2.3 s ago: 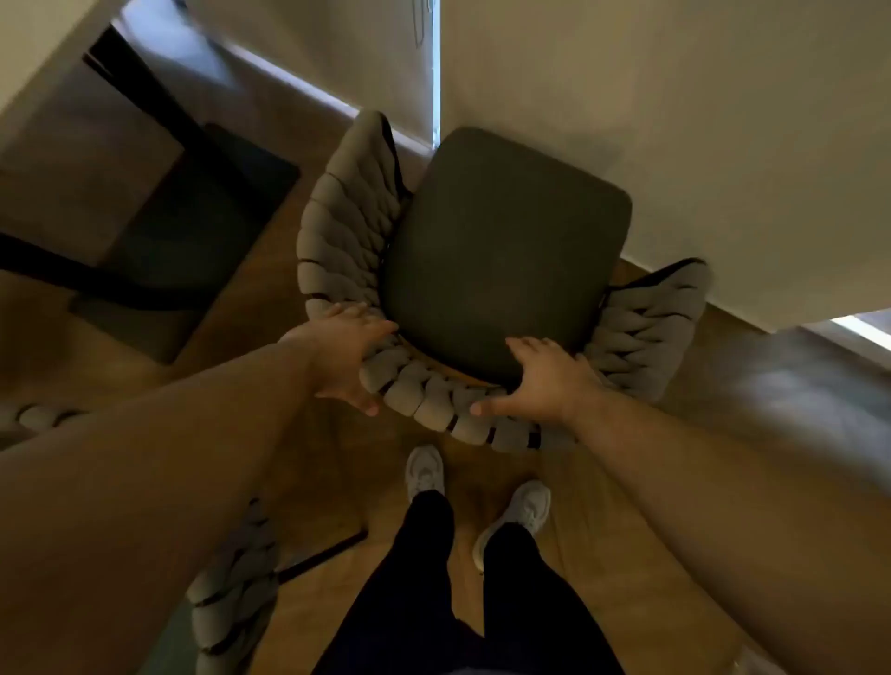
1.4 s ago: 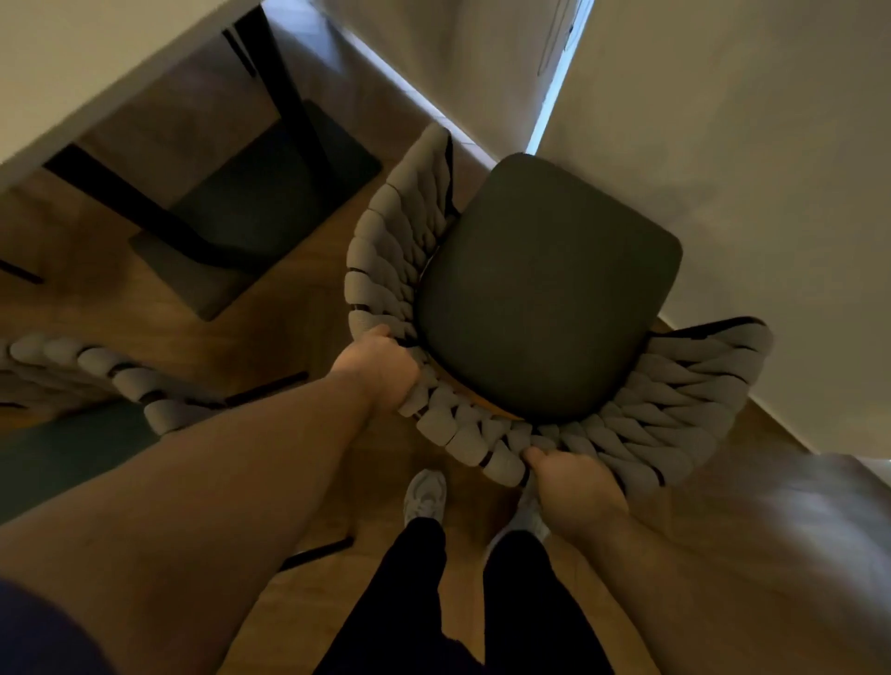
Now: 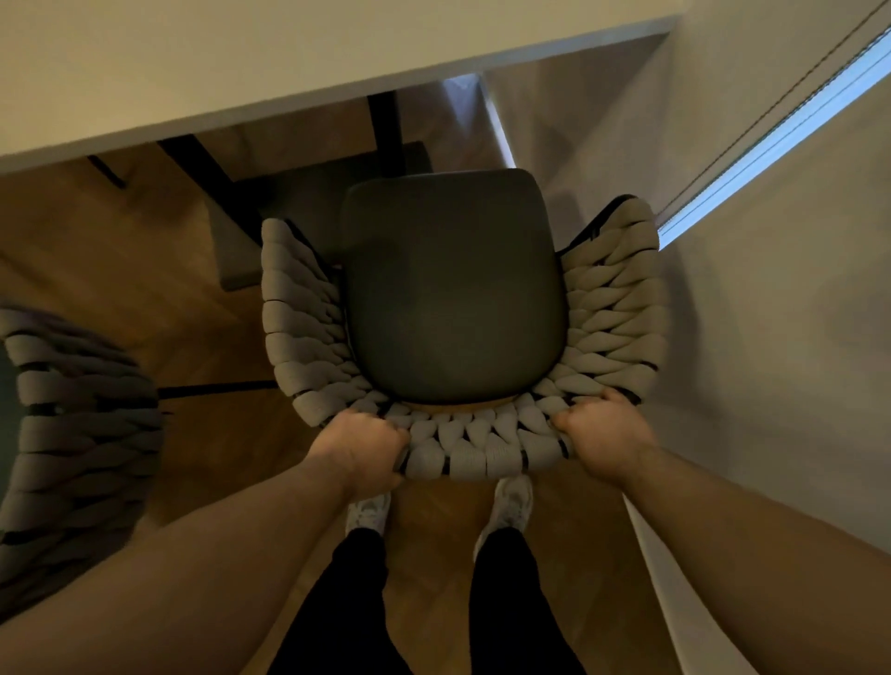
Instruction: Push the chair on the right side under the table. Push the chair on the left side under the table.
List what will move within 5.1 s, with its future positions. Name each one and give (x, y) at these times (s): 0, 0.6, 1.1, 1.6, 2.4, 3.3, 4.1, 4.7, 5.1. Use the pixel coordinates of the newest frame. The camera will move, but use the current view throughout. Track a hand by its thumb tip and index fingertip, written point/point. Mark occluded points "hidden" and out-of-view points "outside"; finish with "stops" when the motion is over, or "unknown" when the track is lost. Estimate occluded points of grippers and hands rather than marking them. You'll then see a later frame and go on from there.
woven chair with olive seat: (457, 313) (540, 291) (538, 288) (538, 296) (148, 433) stops
woven chair with green seat: (56, 445) (56, 445) (56, 445) (56, 445) (56, 445) outside outside (91, 427) (145, 393)
left hand: (407, 469)/(402, 444) (504, 441)/(500, 426) (489, 441)/(492, 422) (491, 440)/(490, 416) (50, 617)/outside outside outside outside/(13, 591) outside/(26, 556)
right hand: (578, 430)/(563, 427) (660, 384)/(635, 383) (654, 390)/(630, 389) (641, 401)/(635, 398) (154, 537)/(93, 471) (44, 499)/outside (92, 515)/(102, 507) (140, 550)/(155, 543) (163, 539)/(175, 523)

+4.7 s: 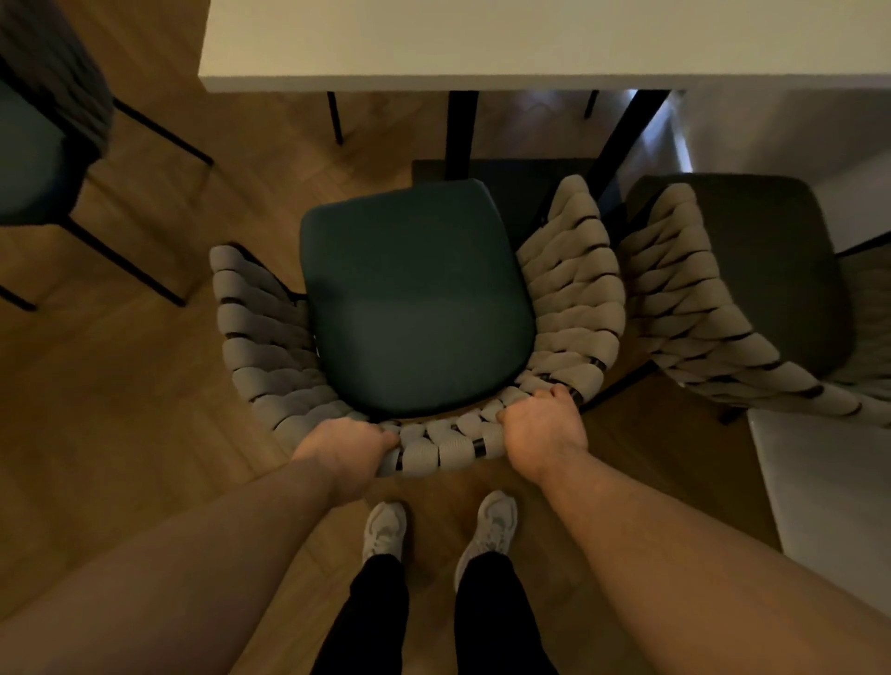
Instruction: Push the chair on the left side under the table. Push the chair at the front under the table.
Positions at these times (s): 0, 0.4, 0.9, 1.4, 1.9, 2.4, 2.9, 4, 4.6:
woven chair with green seat: (418, 320) (455, 305) (454, 311) (455, 310) (64, 14) stops
left hand: (373, 451)/(399, 432) (387, 411)/(411, 406) (374, 423)/(408, 410) (370, 435)/(394, 413) (190, 415)/(188, 354) outside outside outside outside
right hand: (517, 424)/(513, 425) (533, 420)/(526, 413) (526, 428)/(520, 428) (517, 439)/(516, 435) (386, 364)/(391, 321) outside outside outside outside

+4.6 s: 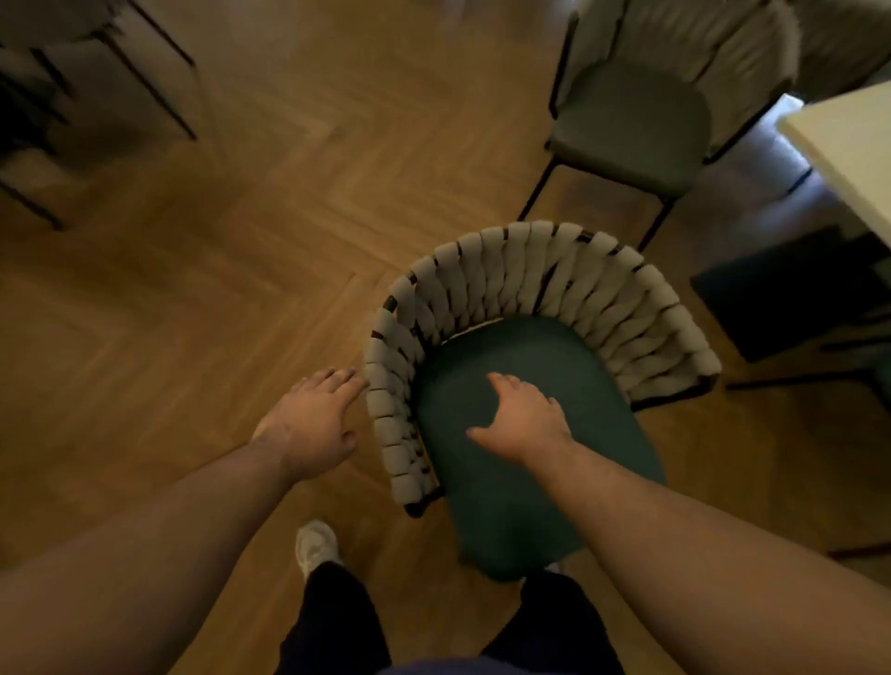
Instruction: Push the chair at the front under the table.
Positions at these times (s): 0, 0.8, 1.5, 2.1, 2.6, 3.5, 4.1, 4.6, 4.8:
woven chair with green seat: (529, 404) (529, 404) (529, 404) (521, 414) (528, 415) (625, 363) (645, 342) stops
left hand: (359, 431)/(366, 368) (365, 290)/(418, 264) (479, 227)/(522, 257) (494, 241)/(510, 273) (484, 243)/(492, 250) (543, 259)/(556, 269) (579, 260)/(577, 265) (588, 277)/(582, 276) (586, 283)/(580, 283)
right hand: (467, 427)/(492, 367) (421, 376)/(479, 352) (400, 307)/(453, 354) (397, 269)/(436, 311) (404, 315)/(423, 310) (575, 396)/(574, 393) (641, 389)/(626, 384) (676, 407)/(662, 408) (677, 414)/(663, 414)

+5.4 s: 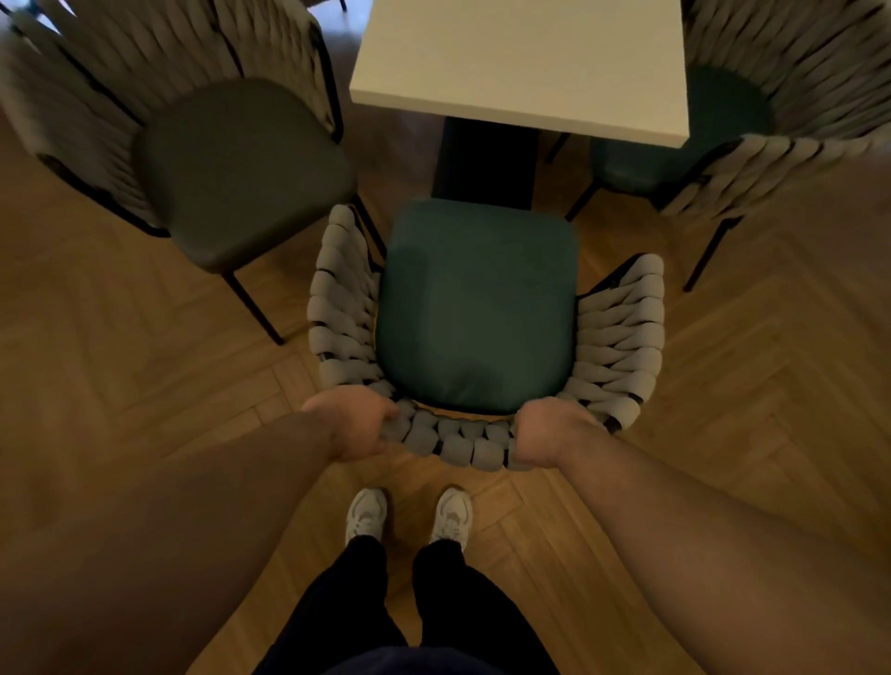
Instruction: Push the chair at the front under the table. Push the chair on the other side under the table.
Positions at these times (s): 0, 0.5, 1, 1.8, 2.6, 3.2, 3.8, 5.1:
woven chair with green seat: (477, 327) (490, 293) stops
woven chair with olive seat: (223, 153) (223, 153) (223, 153) (223, 153) (223, 153) (223, 153) (222, 155) (311, 95)
left hand: (385, 434)/(394, 412) (178, 370)/(195, 327) outside outside outside outside outside outside
right hand: (526, 443)/(530, 447) (300, 348)/(310, 340) (48, 266)/(103, 232) outside/(54, 63) (31, 28)/(108, 47) outside/(103, 27) (64, 4)/(106, 30) (144, 13)/(160, 23)

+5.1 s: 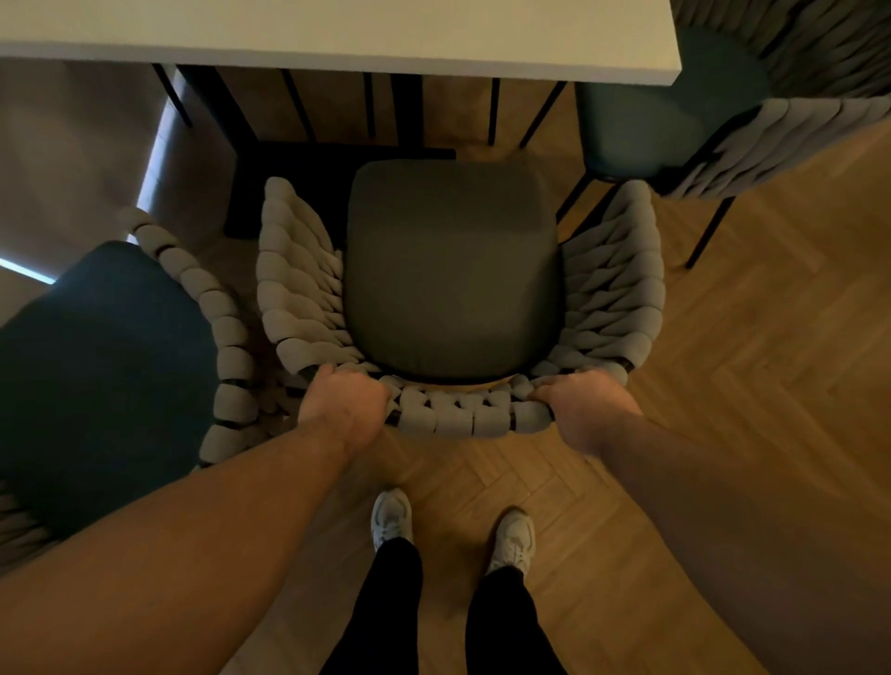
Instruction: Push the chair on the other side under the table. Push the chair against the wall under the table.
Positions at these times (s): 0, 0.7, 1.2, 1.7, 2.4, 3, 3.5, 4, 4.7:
woven chair with olive seat: (457, 292) (473, 300) (474, 296) (485, 275) stops
woven chair with green seat: (111, 383) (111, 383) (111, 383) (111, 383) (120, 422) (149, 417) (151, 398) (160, 352) (153, 310)
left hand: (373, 407)/(375, 406) (399, 412)/(401, 413) (395, 415)/(398, 405) (291, 508)/(302, 448) outside (32, 628)/(56, 573) (6, 613)/(41, 587) outside outside
right hand: (549, 403)/(531, 400) (572, 423)/(556, 420) (573, 429)/(566, 428) (460, 446)/(457, 438) (107, 552)/(78, 504) (211, 474)/(211, 450) (219, 470)/(227, 460) (144, 471)/(157, 472) (58, 445)/(84, 426)

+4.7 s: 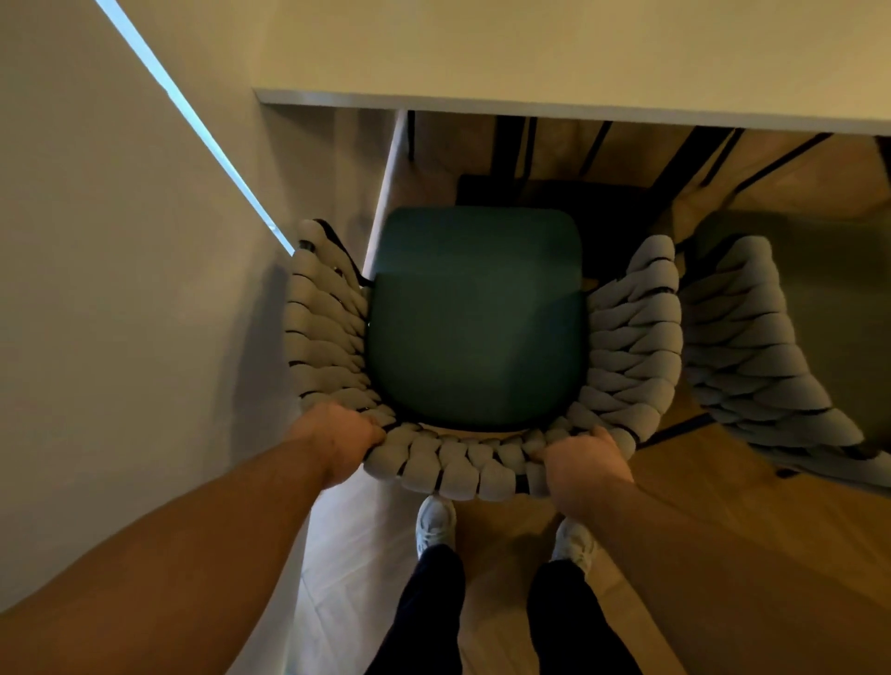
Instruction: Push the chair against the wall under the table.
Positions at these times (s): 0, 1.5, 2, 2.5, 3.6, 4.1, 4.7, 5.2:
woven chair with green seat: (477, 341) (463, 356) (462, 352) (450, 310) (448, 289) (450, 286) (438, 282) (438, 279)
left hand: (370, 442)/(387, 430) (309, 307)/(270, 284) unknown
right hand: (554, 485)/(549, 464) (626, 338)/(678, 296) (632, 331)/(665, 297) (596, 271)/(627, 237) (458, 364)/(441, 358) (457, 363)/(438, 352) (464, 359)/(459, 364) (470, 357)/(467, 353)

